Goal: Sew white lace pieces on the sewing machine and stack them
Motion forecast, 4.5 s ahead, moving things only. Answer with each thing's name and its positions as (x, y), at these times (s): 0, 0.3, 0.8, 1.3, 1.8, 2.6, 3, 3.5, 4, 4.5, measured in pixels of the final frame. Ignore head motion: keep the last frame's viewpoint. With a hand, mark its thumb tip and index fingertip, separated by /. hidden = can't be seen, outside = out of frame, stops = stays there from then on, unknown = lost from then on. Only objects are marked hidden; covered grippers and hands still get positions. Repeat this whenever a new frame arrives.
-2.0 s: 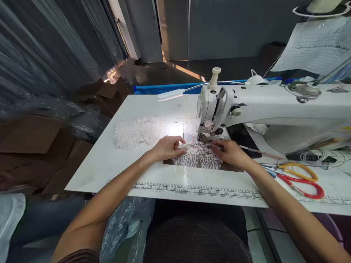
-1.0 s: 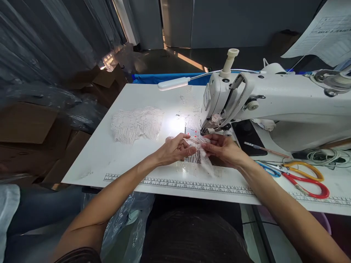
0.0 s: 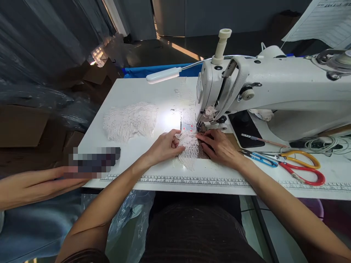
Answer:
left hand: (186, 148)/(183, 134) (188, 149)/(182, 131) (188, 150)/(183, 132) (188, 150)/(182, 131) (187, 147)/(181, 132) (185, 147)/(180, 132) (185, 147)/(180, 131) (185, 147)/(180, 131) (186, 145)/(180, 131) (189, 136)/(186, 134)
right hand: (203, 146)/(196, 138) (205, 147)/(196, 142) (206, 150)/(195, 146) (206, 154)/(194, 151) (204, 148)/(195, 140) (212, 141)/(203, 135) (206, 152)/(196, 149) stops

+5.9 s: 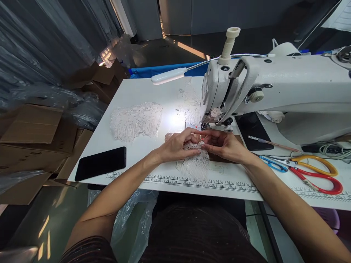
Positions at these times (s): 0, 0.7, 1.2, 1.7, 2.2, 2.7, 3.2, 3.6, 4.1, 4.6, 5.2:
white fringed lace piece: (195, 159) (195, 159) (196, 159) (190, 148) (192, 152) (195, 149) (196, 146) (196, 146) stops
left hand: (200, 154)/(202, 136) (201, 151)/(201, 133) (202, 144)/(198, 130) (195, 133)/(195, 124) (196, 144)/(199, 141) (198, 146)/(201, 139) (199, 144)/(202, 135) (199, 143)/(202, 135) (200, 144)/(201, 135) (200, 144)/(201, 133) (201, 138)/(201, 127)
right hand: (202, 148)/(196, 135) (202, 146)/(199, 136) (202, 143)/(199, 135) (208, 156)/(198, 151) (209, 155)/(198, 150) (209, 152)/(197, 146) (208, 150)/(198, 142) (208, 149)/(199, 143) (208, 149)/(199, 142) (207, 149)/(199, 142) (207, 146)/(201, 137)

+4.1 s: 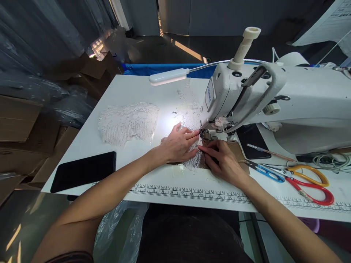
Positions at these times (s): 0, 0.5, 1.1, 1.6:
left hand: (198, 151)/(200, 141) (199, 151)/(200, 139) (200, 144)/(199, 133) (146, 185)/(149, 156)
right hand: (207, 157)/(198, 148) (206, 157)/(197, 149) (205, 153)/(200, 143) (216, 169)/(208, 154)

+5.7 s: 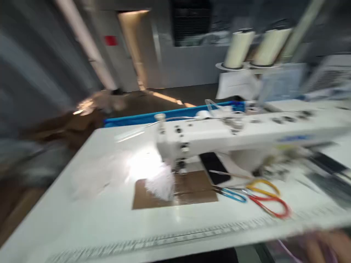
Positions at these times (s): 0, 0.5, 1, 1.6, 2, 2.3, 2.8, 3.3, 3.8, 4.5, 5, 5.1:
white fringed lace piece: (161, 183) (161, 183) (161, 183) (167, 183) (168, 182) (167, 183) (168, 182) (168, 183) (168, 182) (168, 180) (167, 177) (168, 176)

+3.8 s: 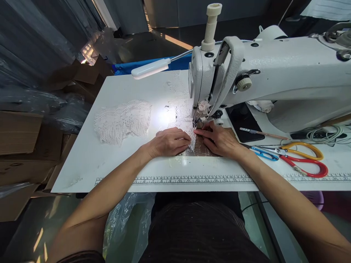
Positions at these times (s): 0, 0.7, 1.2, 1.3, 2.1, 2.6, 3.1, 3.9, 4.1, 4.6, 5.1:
white fringed lace piece: (189, 134) (189, 133) (187, 129) (188, 129) (189, 127) (189, 127) (189, 129) (186, 123) (185, 122) (184, 117) (184, 114)
left hand: (190, 145)/(191, 146) (189, 146)/(188, 149) (189, 144)/(190, 145) (190, 142)/(190, 143) (193, 143)/(192, 143) (192, 139)/(192, 141) (192, 141)/(190, 143) (190, 148)/(192, 141) (191, 148)/(192, 139) (192, 145)/(193, 136) (193, 145)/(192, 132)

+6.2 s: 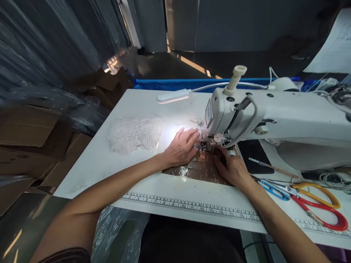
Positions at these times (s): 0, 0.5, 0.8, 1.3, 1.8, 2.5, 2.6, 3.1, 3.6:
white fringed lace piece: (199, 131) (192, 121) (193, 132) stops
white fringed lace piece: hidden hidden hidden hidden hidden (138, 134) (139, 134) (162, 148) (205, 224)
left hand: (197, 149)/(200, 137) (197, 132)/(199, 120) (187, 149)/(190, 142) (187, 172)/(190, 159) (183, 153)/(183, 134) (122, 129)/(124, 127) (122, 129)/(125, 128) (170, 157)/(174, 157) (197, 197)/(211, 192)
right hand: (215, 157)/(213, 148) (215, 157)/(212, 149) (215, 157)/(212, 149) (215, 159)/(212, 151) (215, 161)/(212, 152) (216, 162)/(213, 154) (215, 162)/(212, 154) (202, 168)/(192, 170) (210, 214)/(210, 218)

